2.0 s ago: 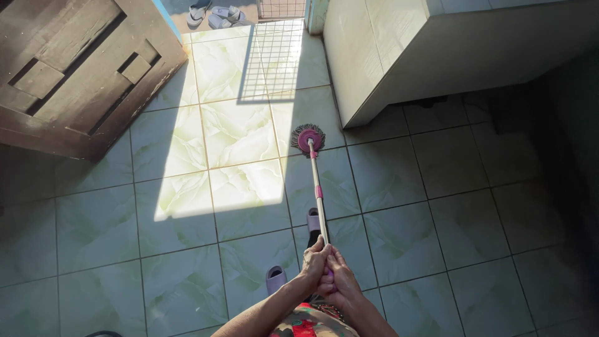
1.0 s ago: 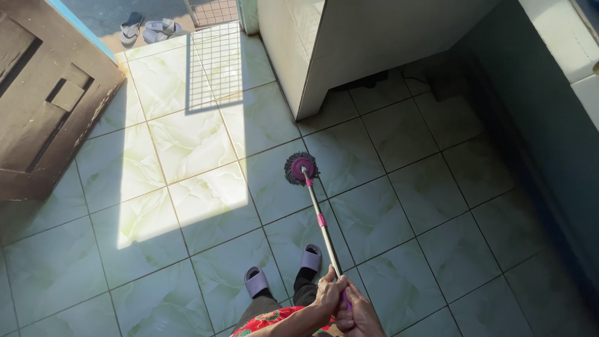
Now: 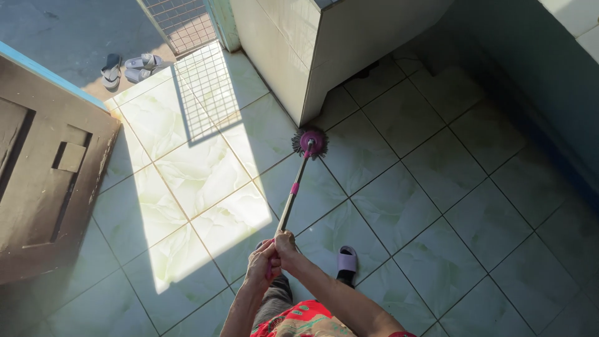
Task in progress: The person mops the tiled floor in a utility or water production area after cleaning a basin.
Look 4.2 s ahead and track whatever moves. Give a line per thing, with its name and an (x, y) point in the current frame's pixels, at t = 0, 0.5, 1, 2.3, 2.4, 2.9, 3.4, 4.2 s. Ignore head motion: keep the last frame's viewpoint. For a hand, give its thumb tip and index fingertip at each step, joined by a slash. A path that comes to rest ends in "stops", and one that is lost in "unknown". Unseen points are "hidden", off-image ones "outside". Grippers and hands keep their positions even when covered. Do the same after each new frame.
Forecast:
pink spin mop with metal handle: (296, 186) (280, 169) (331, 117) (319, 107) (316, 108) (281, 169) (318, 143) (389, 160)
left hand: (275, 242)/(278, 241) (261, 227)/(259, 219) (325, 161)/(321, 154) (303, 143)/(303, 139) (299, 144)/(299, 142) (241, 201)/(246, 200) (291, 179)/(293, 176) (359, 188)/(359, 184)
right hand: (279, 231)/(271, 238) (271, 200)/(271, 200) (326, 143)/(326, 143) (307, 134)/(308, 133) (305, 136)/(307, 136) (263, 187)/(269, 188) (298, 175)/(298, 178) (361, 182)/(359, 187)

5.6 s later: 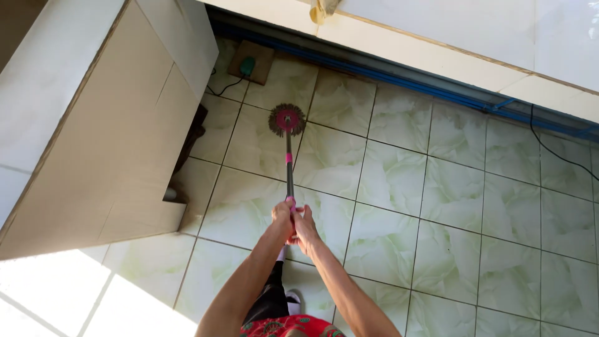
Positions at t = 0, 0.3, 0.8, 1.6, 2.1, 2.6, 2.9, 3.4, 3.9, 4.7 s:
pink spin mop with metal handle: (289, 156) (295, 133) (321, 205) (228, 250) (291, 307) (229, 325) outside outside outside outside
left hand: (290, 199)/(294, 203) (304, 177)/(305, 179) (362, 255)/(362, 241) (284, 264)/(277, 253) (354, 291)/(343, 286) (287, 303)/(278, 297) (266, 313)/(263, 311) outside (286, 332)/(286, 331) outside
right hand: (292, 208)/(296, 208) (305, 175)/(307, 177) (380, 276)/(374, 248) (287, 273)/(286, 269) (371, 298)/(357, 288) (297, 306)/(288, 297) (280, 327)/(270, 318) outside outside outside

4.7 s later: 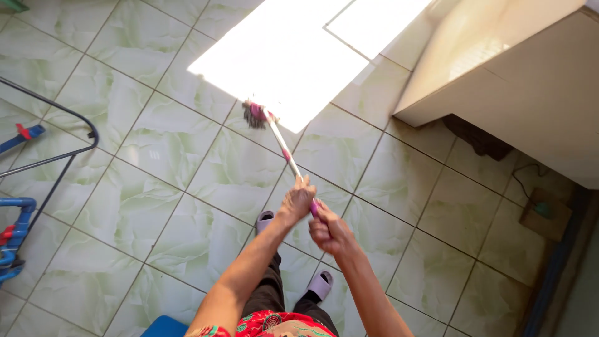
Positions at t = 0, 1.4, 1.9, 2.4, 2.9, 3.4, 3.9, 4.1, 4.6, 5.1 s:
pink spin mop with metal handle: (285, 154) (200, 134) (265, 129) (226, 109) (106, 69) (217, 86) (184, 42) (236, 74) (224, 38) (254, 30)
left hand: (309, 196)/(309, 193) (253, 171)/(248, 153) (331, 170)/(319, 144) (294, 135)/(277, 115) (182, 107)/(154, 83) (290, 135)/(263, 110) (249, 101)/(233, 76) (285, 137)/(272, 111) (270, 106)/(262, 81) (282, 102)/(280, 74)
right hand: (316, 206)/(317, 204) (247, 177)/(247, 167) (344, 163)/(335, 157) (294, 130)/(287, 128) (167, 93)/(163, 92) (287, 122)/(279, 120) (254, 90)/(246, 87) (292, 130)/(287, 124) (282, 100)/(275, 96) (291, 98)/(285, 92)

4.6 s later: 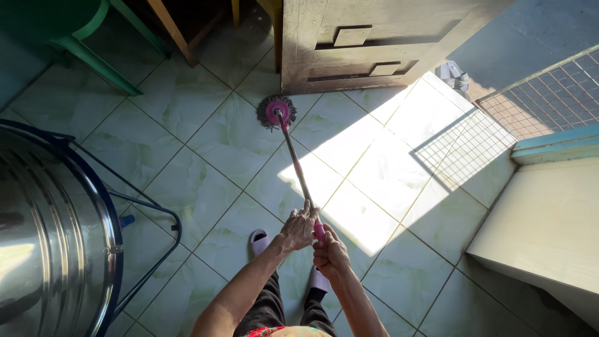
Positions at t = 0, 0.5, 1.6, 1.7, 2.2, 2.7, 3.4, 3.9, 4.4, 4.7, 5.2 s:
pink spin mop with metal handle: (298, 166) (325, 172) (174, 186) (171, 185) (187, 244) (123, 210) (156, 212) (229, 294) (187, 281) (233, 318) (177, 253)
left hand: (314, 233)/(315, 208) (327, 236)/(333, 210) (222, 240)/(217, 221) (218, 237)/(213, 218) (247, 294)/(236, 270) (182, 258)/(173, 236) (204, 258)/(200, 239) outside/(287, 335) outside/(246, 327) outside (205, 306)/(210, 295)
right hand: (327, 234)/(322, 226) (337, 238)/(333, 228) (220, 234)/(216, 224) (214, 231)/(210, 221) (246, 286)/(245, 278) (182, 245)/(181, 240) (204, 248)/(202, 242) outside/(295, 335) outside/(239, 332) outside (204, 327)/(204, 316)

